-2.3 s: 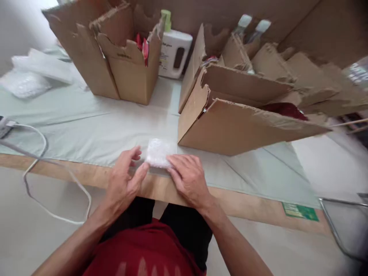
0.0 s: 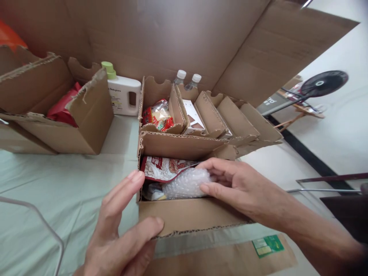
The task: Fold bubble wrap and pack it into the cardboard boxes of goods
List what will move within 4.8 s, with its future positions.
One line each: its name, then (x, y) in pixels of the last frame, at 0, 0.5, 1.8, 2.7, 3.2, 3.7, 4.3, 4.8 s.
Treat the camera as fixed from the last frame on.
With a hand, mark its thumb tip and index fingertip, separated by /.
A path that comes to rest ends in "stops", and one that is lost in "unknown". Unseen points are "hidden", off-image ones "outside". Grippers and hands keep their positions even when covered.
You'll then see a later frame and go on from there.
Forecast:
folded bubble wrap: (187, 184) (186, 188) hidden hidden hidden hidden (124, 156) (126, 161)
cardboard box with maroon and white snack bags: (190, 188) (190, 189) (120, 211) (121, 210) (72, 194) (57, 194) (99, 178) (106, 180)
left hand: (138, 227)/(162, 226) (140, 229)/(161, 228) outside/(44, 207) outside outside/(8, 249) outside outside (70, 249)/(65, 195)
right hand: (200, 184)/(194, 179) (198, 186)/(208, 193) outside/(186, 204) (178, 229)/(173, 186) (118, 159)/(139, 131) (107, 165)/(119, 134) (129, 177)/(126, 150) unknown

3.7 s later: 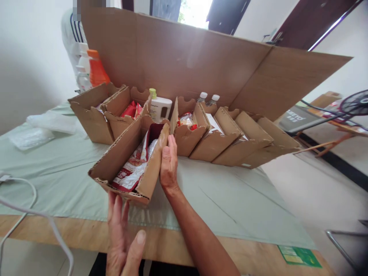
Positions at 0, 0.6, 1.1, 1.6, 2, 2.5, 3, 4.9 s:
folded bubble wrap: hidden (161, 151) (166, 151) (165, 140) (166, 118) (166, 112) stops
cardboard box with maroon and white snack bags: (133, 161) (149, 160) (159, 159) (156, 148) (156, 128) (159, 122) stops
left hand: (143, 224)/(112, 189) (143, 224)/(120, 194) (143, 191)/(134, 164) (147, 170)/(139, 151) (151, 144)/(142, 137) (157, 158)/(153, 145) (109, 212)/(114, 202) (127, 215)/(134, 200)
right hand: (166, 145)/(166, 132) (175, 155)/(170, 142) unknown

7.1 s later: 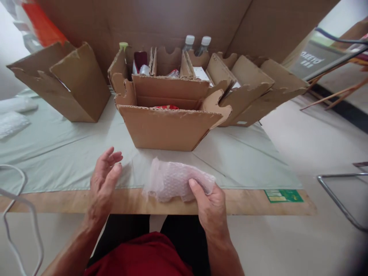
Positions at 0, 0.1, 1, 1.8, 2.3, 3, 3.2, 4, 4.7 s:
bubble wrap sheet: (177, 181) (175, 180) (158, 179) (158, 182) (161, 180) (168, 185) (164, 183) (161, 183) (160, 182)
left hand: (125, 166)/(117, 149) (132, 173)/(121, 151) (118, 176)/(113, 160) (131, 184)/(135, 170) (136, 186)/(142, 172) (147, 173)/(152, 172) (145, 172)/(148, 175) (152, 203)/(156, 181) (162, 211)/(158, 182)
right hand: (191, 177)/(188, 174) (189, 178)/(186, 174) (207, 180)/(207, 173) (181, 188)/(179, 175) (189, 186)/(179, 178) (190, 181)/(182, 178) (188, 193)/(180, 192) (184, 191)/(181, 190) (195, 178)/(189, 171)

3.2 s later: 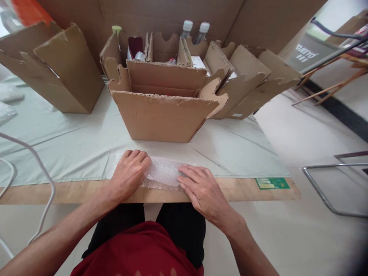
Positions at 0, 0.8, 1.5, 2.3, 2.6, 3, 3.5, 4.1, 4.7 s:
bubble wrap sheet: (161, 172) (159, 173) (158, 172) (162, 176) (109, 181) (102, 171) (105, 162) (106, 157) (105, 156)
left hand: (142, 163)/(145, 166) (149, 193)/(153, 172) (159, 199)/(155, 172) (130, 167)/(133, 169) (103, 198)/(103, 202) (88, 187)/(101, 175) (82, 198)/(78, 177) (97, 175)/(97, 159) (97, 176)/(99, 163)
right hand: (184, 182)/(177, 181) (181, 180)/(178, 179) (192, 167)/(185, 161) (194, 161)/(189, 160) (101, 138)/(101, 145) (119, 183)/(99, 165) (117, 180)/(106, 180) (121, 186)/(109, 179) (115, 168)/(112, 165)

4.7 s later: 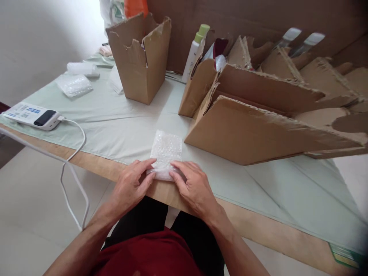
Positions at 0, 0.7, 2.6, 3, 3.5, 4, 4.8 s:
cardboard box with red snack bags: (259, 121) (259, 121) (259, 121) (259, 121) (259, 121) (259, 121) (217, 145)
bubble wrap sheet: (166, 156) (171, 165) hidden (284, 125) (343, 113) (343, 113) (290, 161)
left hand: (152, 172)/(157, 160) (157, 173)/(165, 167) (213, 154)/(232, 124) (203, 154)/(211, 141) (212, 152)/(206, 124) (210, 151)/(197, 124) (184, 166)/(171, 133)
right hand: (174, 172)/(170, 167) (178, 178)/(171, 172) outside (286, 122)/(286, 129) outside/(340, 125) outside/(354, 123) unknown

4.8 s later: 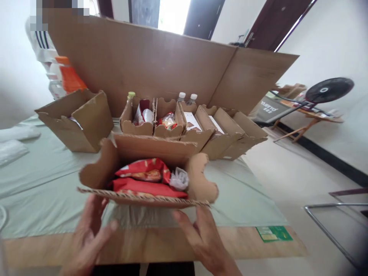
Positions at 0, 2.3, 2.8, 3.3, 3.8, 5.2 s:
cardboard box with red snack bags: (148, 176) (110, 158) (102, 138) (108, 123) stops
bubble wrap sheet: (179, 179) (97, 177) (99, 142) hidden hidden hidden
cardboard box with white and purple packs: (78, 121) (78, 121) (78, 121) (78, 121) (78, 121) (103, 180)
left hand: (117, 208)/(104, 180) (77, 176)/(88, 159) (84, 169)/(90, 167) (122, 163)/(123, 152) (95, 205)/(102, 192) (53, 210)/(34, 192)

